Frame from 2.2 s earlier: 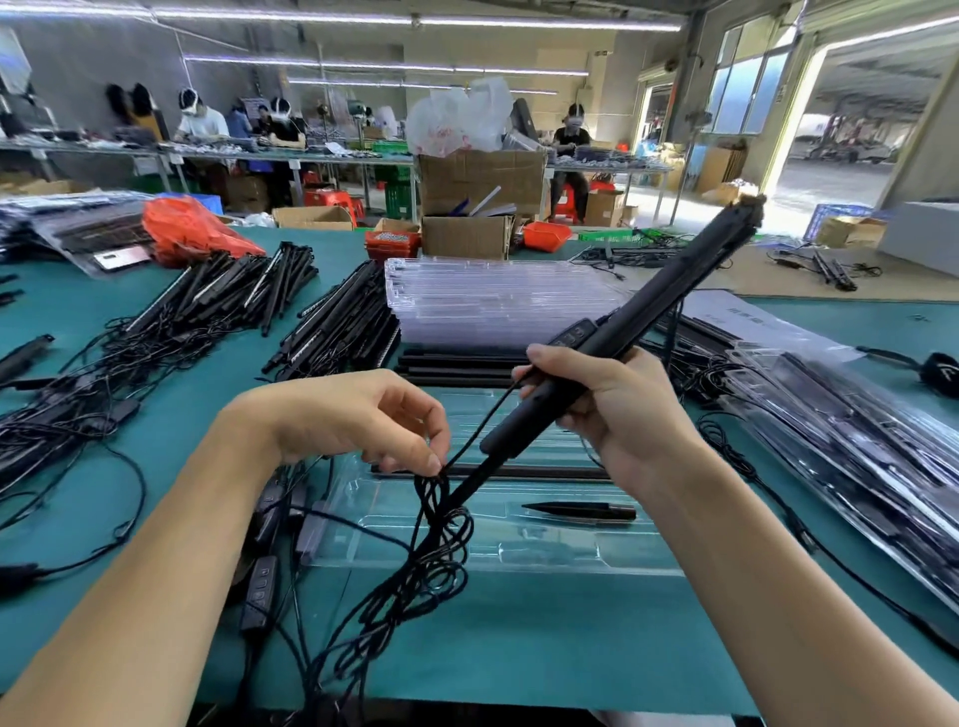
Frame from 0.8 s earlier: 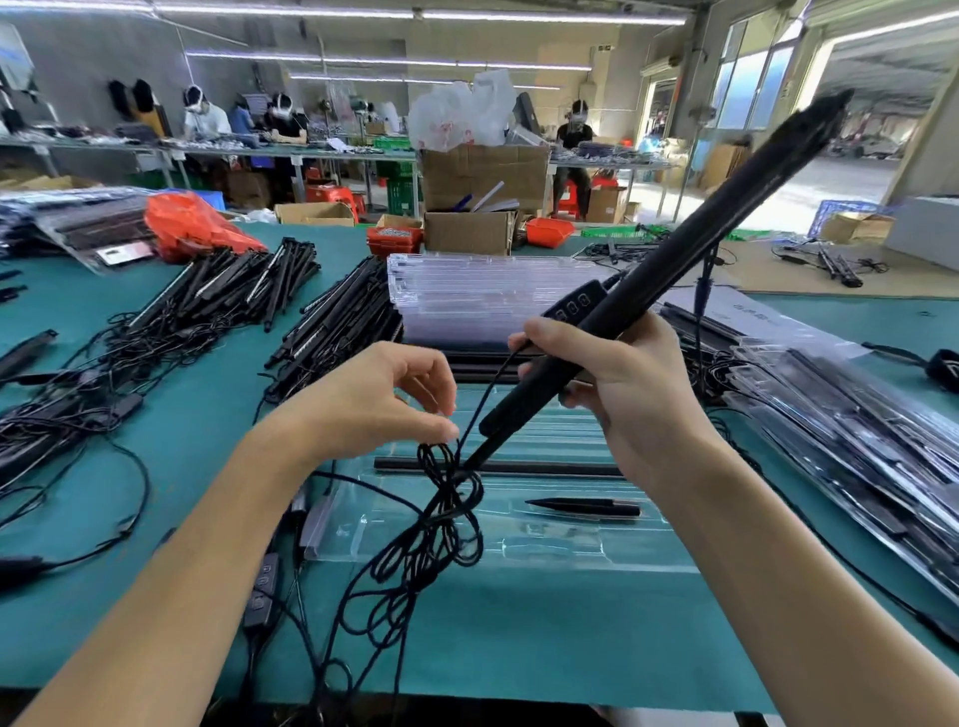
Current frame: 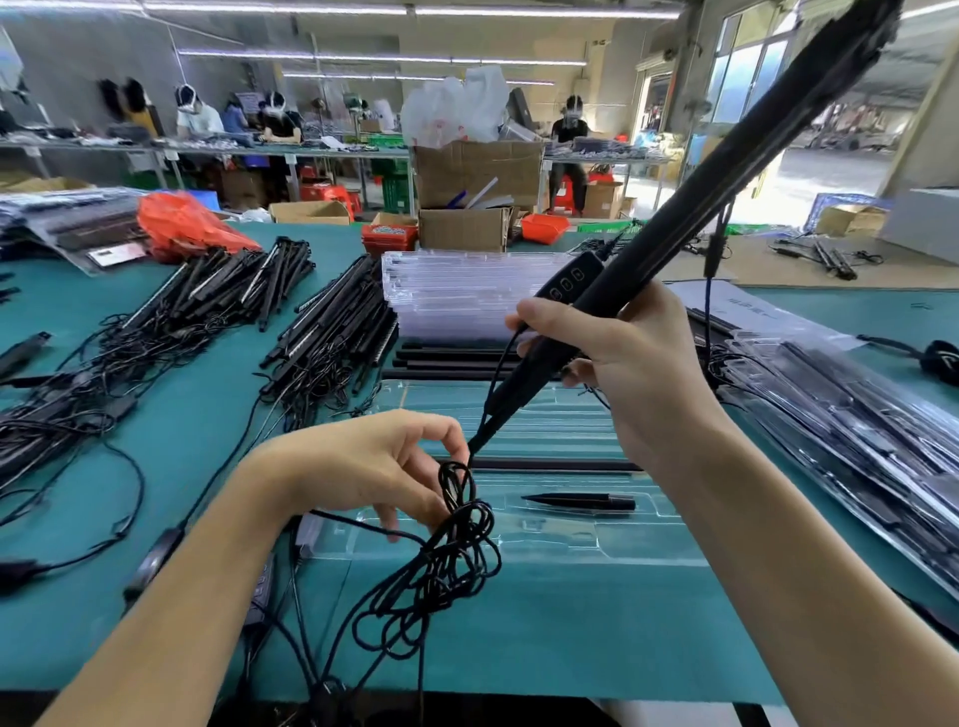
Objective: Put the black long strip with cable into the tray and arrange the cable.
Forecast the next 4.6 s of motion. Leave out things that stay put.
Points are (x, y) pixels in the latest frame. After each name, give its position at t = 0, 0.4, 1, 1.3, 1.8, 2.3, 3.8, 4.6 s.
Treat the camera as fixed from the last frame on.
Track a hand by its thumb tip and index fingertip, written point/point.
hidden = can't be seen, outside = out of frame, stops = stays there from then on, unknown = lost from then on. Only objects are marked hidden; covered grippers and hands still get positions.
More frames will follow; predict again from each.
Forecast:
black LED light strip with cable: (667, 237) (665, 240) (658, 264) (576, 319) (531, 360) (546, 414) (587, 362) (734, 332)
left hand: (450, 519)/(460, 478) (454, 510)/(458, 460) (408, 330)/(461, 307) (470, 318)/(479, 281) (489, 358)/(444, 342) (512, 393)/(466, 373) (418, 367)/(435, 407) (210, 460)/(129, 477)
right hand: (526, 301)/(536, 310) (536, 290)/(548, 298) (545, 300)/(561, 305) (526, 337)/(553, 337) (463, 363)/(479, 360) (471, 398)/(453, 404) (513, 372)/(542, 349) (701, 287)/(717, 294)

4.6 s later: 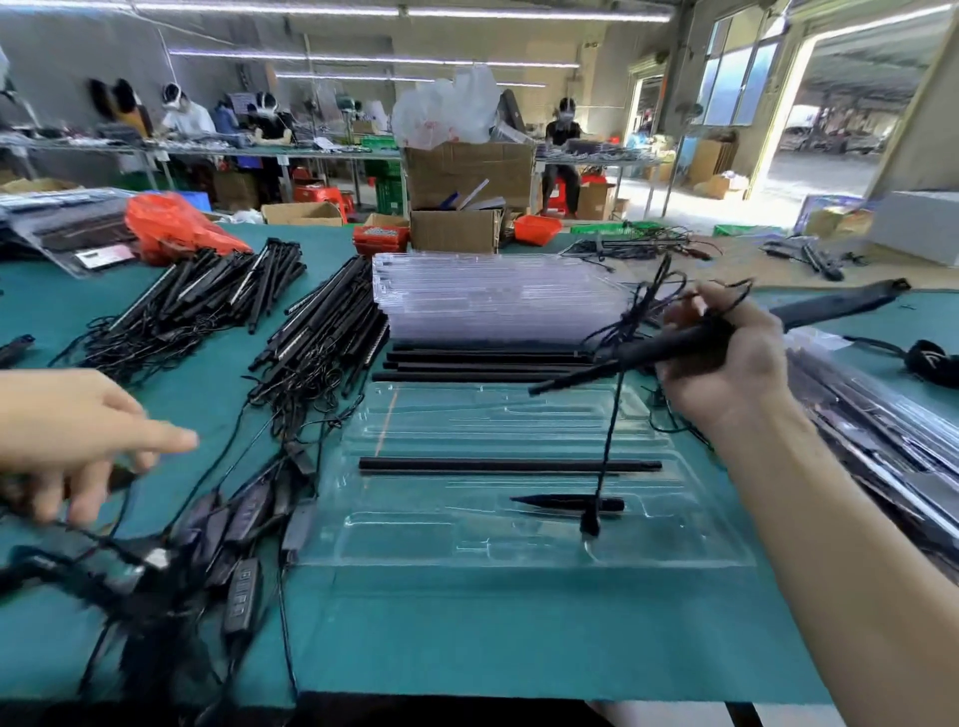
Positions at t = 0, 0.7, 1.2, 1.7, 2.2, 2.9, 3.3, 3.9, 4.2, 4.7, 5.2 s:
black LED light strip with cable: (719, 333) (552, 351) (517, 421) (512, 436) (498, 417) (485, 418) (484, 453) (500, 481) (503, 482) (504, 477) (510, 479)
left hand: (197, 464)/(114, 482) (436, 376)/(466, 399) (421, 324)/(435, 338) (383, 367)/(397, 368) (337, 388)/(358, 387) (323, 380)/(332, 381) (346, 385)/(345, 395) (382, 436)/(391, 423) (478, 496)/(465, 478) (468, 484)/(468, 477) (483, 488)/(472, 486)
right hand: (687, 289)/(703, 296) (525, 377)/(534, 357) (496, 457)/(505, 436) (516, 389)/(513, 387) (732, 259)/(729, 238) (653, 381)/(683, 344) (678, 415)/(712, 386) (684, 410)/(708, 388) (681, 405)/(700, 386) (667, 383)/(656, 377) (701, 410)/(673, 399)

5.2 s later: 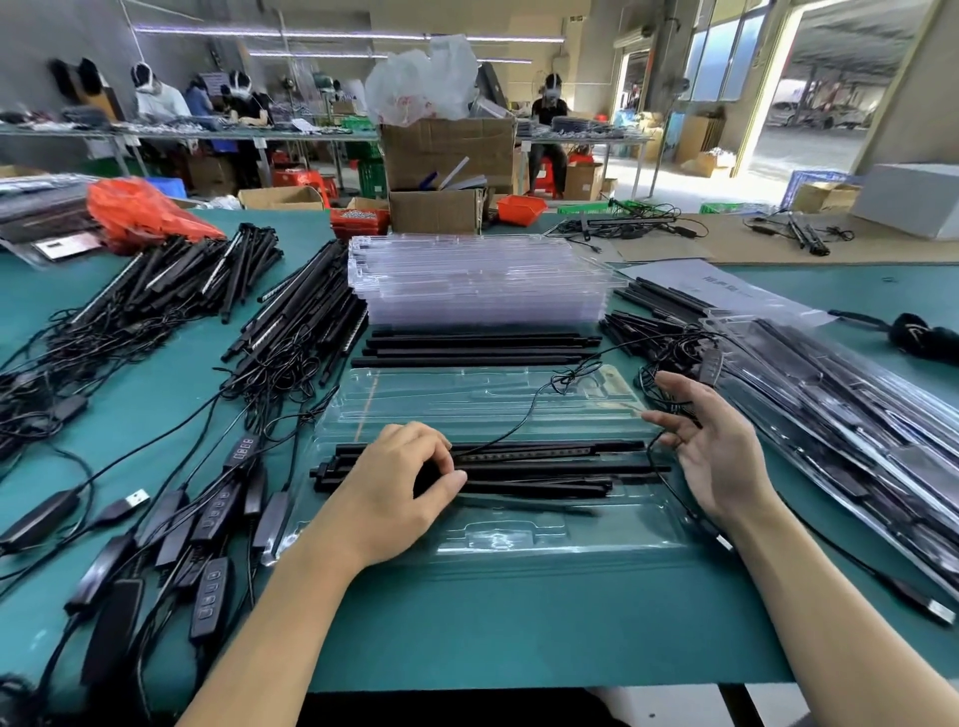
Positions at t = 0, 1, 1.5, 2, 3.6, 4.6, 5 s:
left hand: (463, 475)/(452, 473) (424, 462)/(426, 400) (432, 446)/(422, 401) (414, 409)/(394, 376) (430, 411)/(387, 387) (481, 455)/(519, 420) (367, 507)/(348, 507)
right hand: (686, 389)/(658, 378) (696, 391)/(666, 379) (679, 394)/(654, 379) (693, 388)/(661, 378) (620, 214)/(579, 211) (611, 354)/(575, 375) (607, 391)/(600, 392)

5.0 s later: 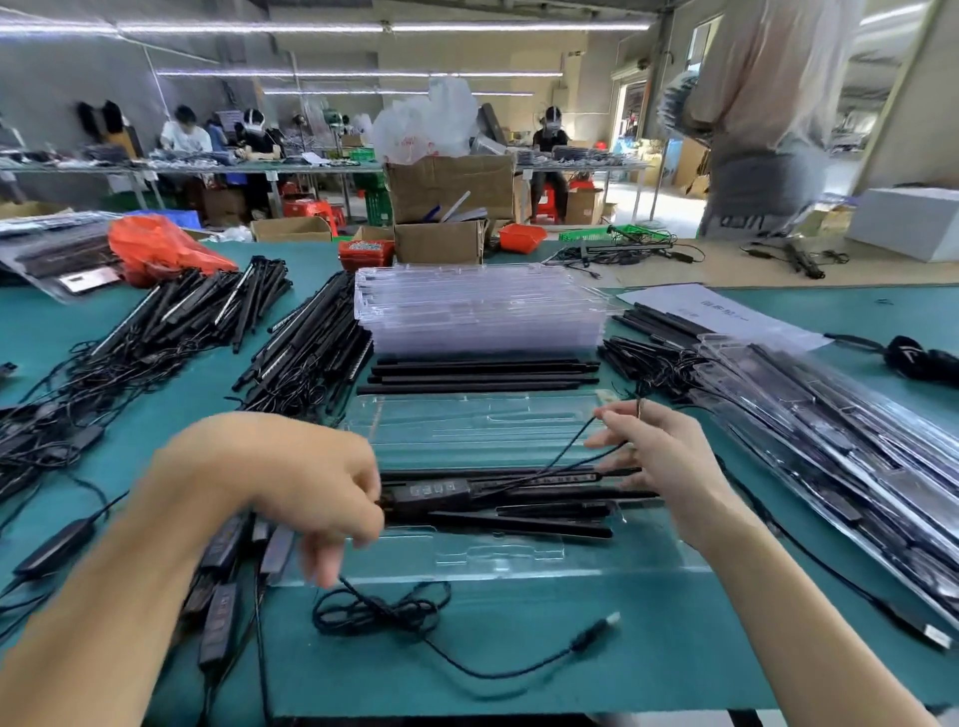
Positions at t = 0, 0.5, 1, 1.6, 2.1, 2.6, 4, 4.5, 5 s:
black LED light strip with cable: (487, 495) (477, 494) (486, 483) (488, 480) (494, 479) (492, 473) (489, 475) (490, 480) (482, 479)
left hand: (373, 531)/(355, 530) (418, 304)/(421, 307) (357, 504)/(322, 499) (249, 318)/(297, 306) (436, 519)/(485, 488) (565, 525)/(566, 512) (523, 514)/(523, 487) (573, 519)/(565, 490) (565, 432)/(561, 414)
right hand: (603, 415)/(596, 417) (605, 428)/(596, 434) (626, 422)/(616, 428) (638, 411)/(625, 417) (647, 417)/(628, 419) (648, 405)/(629, 420) (651, 413)/(652, 400) (641, 402)/(638, 395) (596, 430)/(615, 423)

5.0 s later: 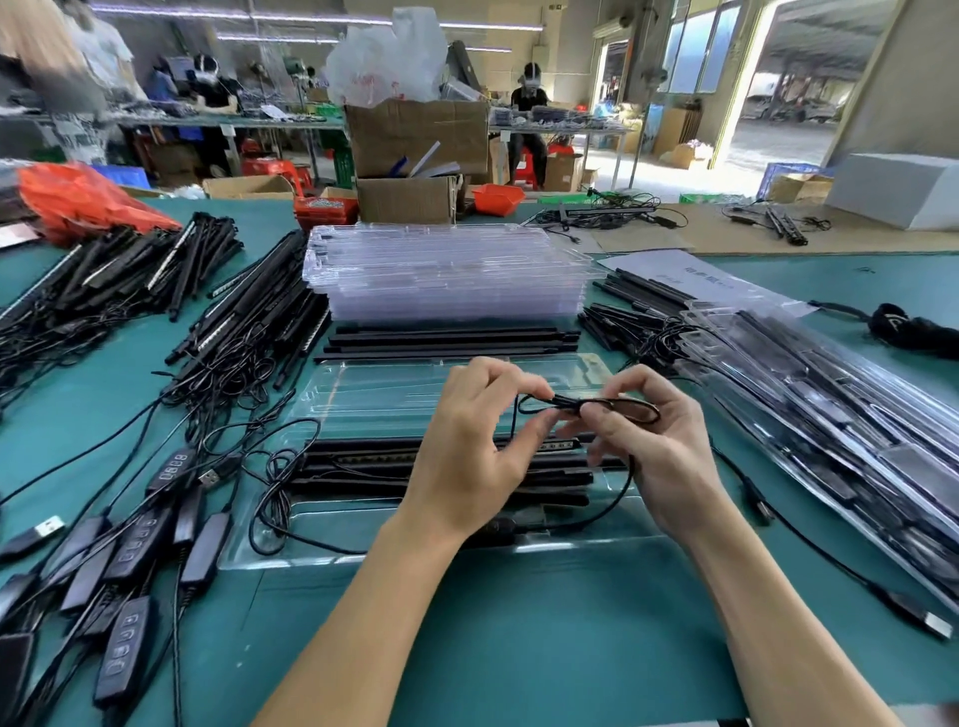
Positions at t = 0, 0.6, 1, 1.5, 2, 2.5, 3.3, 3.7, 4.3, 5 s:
left hand: (548, 411)/(543, 391) (544, 456)/(537, 457) (558, 448)/(542, 443) (464, 412)/(441, 387) (461, 424)/(418, 390) (459, 423)/(418, 391) (460, 420)/(408, 388) (460, 422)/(410, 391) (477, 412)/(410, 392) (486, 416)/(411, 391)
right hand: (583, 409)/(604, 401) (592, 418)/(597, 410) (604, 400)/(596, 394) (666, 358)/(637, 373) (623, 383)/(613, 355) (680, 354)/(602, 403) (583, 487)/(595, 489) (568, 500)/(592, 484) (567, 488)/(590, 470) (577, 488)/(581, 481)

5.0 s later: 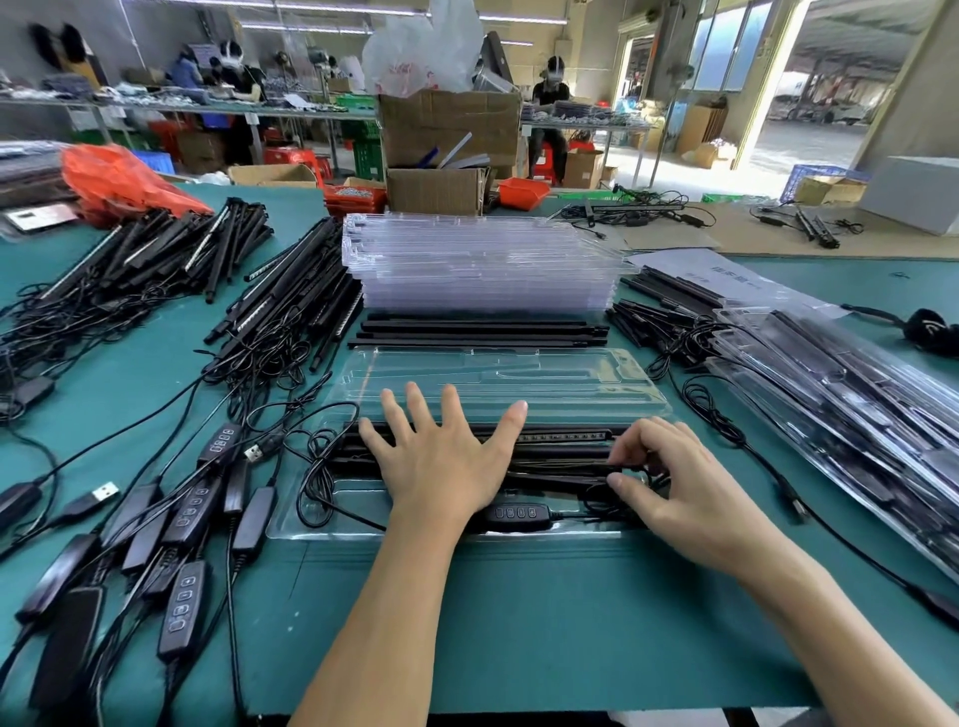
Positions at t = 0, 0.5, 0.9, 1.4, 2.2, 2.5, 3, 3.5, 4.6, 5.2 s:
left hand: (522, 406)/(443, 380) (509, 417)/(441, 380) (512, 417)/(443, 380) (522, 412)/(478, 377) (635, 513)/(608, 510) (630, 512)/(612, 509) (623, 514)/(644, 484) (653, 515)/(625, 529) (258, 353)/(217, 384) (325, 368)/(344, 383)
right hand: (610, 481)/(615, 473) (607, 479)/(634, 496) (603, 502)/(631, 481) (605, 495)/(634, 498) (632, 520)/(627, 462) (641, 506)/(661, 499) (634, 479)/(657, 489) (620, 497)/(671, 504) (621, 510)/(668, 502) (613, 512)/(662, 500)

